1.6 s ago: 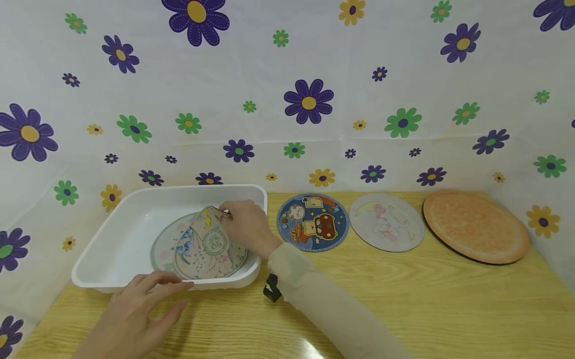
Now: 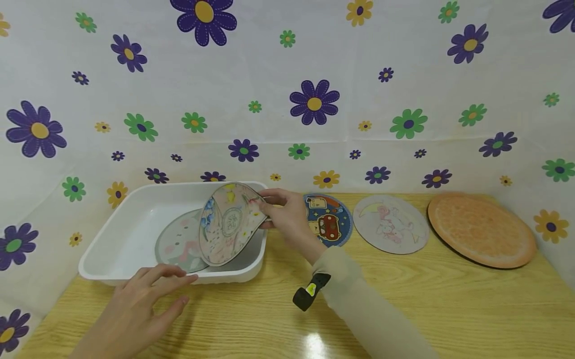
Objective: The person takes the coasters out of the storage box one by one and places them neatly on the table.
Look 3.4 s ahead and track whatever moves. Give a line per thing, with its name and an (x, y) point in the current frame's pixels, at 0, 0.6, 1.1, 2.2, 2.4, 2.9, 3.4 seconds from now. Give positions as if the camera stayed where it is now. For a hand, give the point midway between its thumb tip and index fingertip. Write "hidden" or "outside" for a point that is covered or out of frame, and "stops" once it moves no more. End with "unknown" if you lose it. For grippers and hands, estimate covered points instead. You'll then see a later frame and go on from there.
pink floral round coaster: (231, 223) (242, 220) (257, 222) (306, 228) (314, 230) (332, 232) (363, 240)
right hand: (251, 197) (265, 195) (281, 197) (329, 207) (337, 210) (355, 216) (385, 225)

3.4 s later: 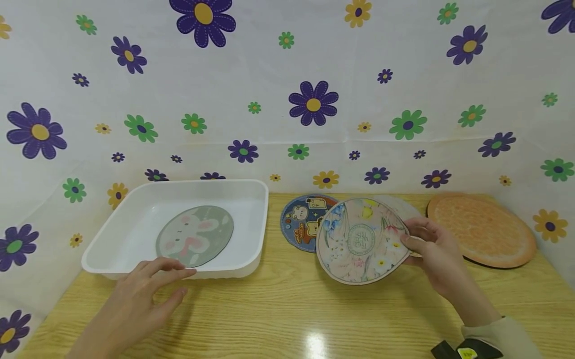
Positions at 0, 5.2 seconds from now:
pink floral round coaster: (362, 240) (452, 294)
right hand: (385, 226) (471, 264)

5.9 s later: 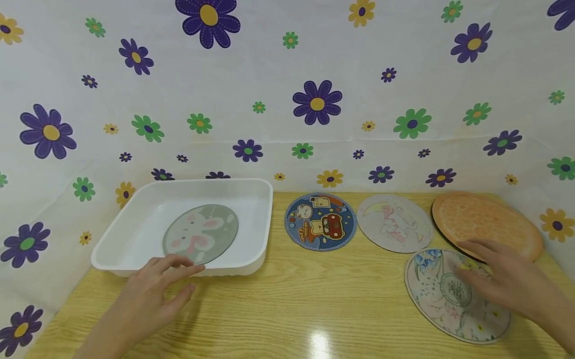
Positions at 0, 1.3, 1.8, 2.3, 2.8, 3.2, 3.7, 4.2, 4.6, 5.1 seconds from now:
right hand: (434, 252) (332, 220) (292, 221) (253, 226) (228, 224) (218, 228) (218, 231) (216, 227) (210, 228) (212, 231)

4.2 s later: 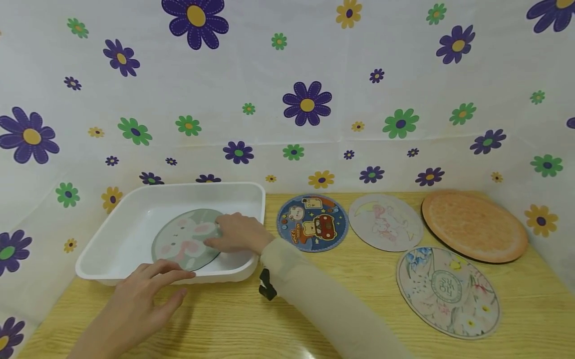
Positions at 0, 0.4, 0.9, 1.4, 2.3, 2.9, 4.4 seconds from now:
green bunny round coaster: (190, 239) (187, 239) (186, 239) (186, 238) (200, 235) (202, 224) (230, 214)
right hand: (207, 230) (201, 232) (203, 234) (206, 224) (215, 208) (221, 201) (257, 194)

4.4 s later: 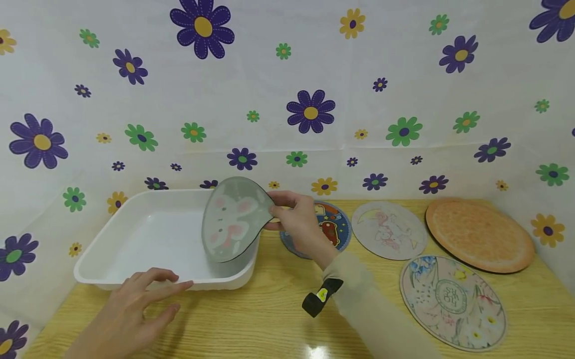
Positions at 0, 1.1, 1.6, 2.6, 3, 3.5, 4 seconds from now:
green bunny round coaster: (234, 219) (262, 221) (272, 225) (305, 241) (320, 248) (334, 261) (349, 277)
right hand: (260, 200) (285, 202) (297, 203) (329, 216) (342, 223) (354, 235) (364, 249)

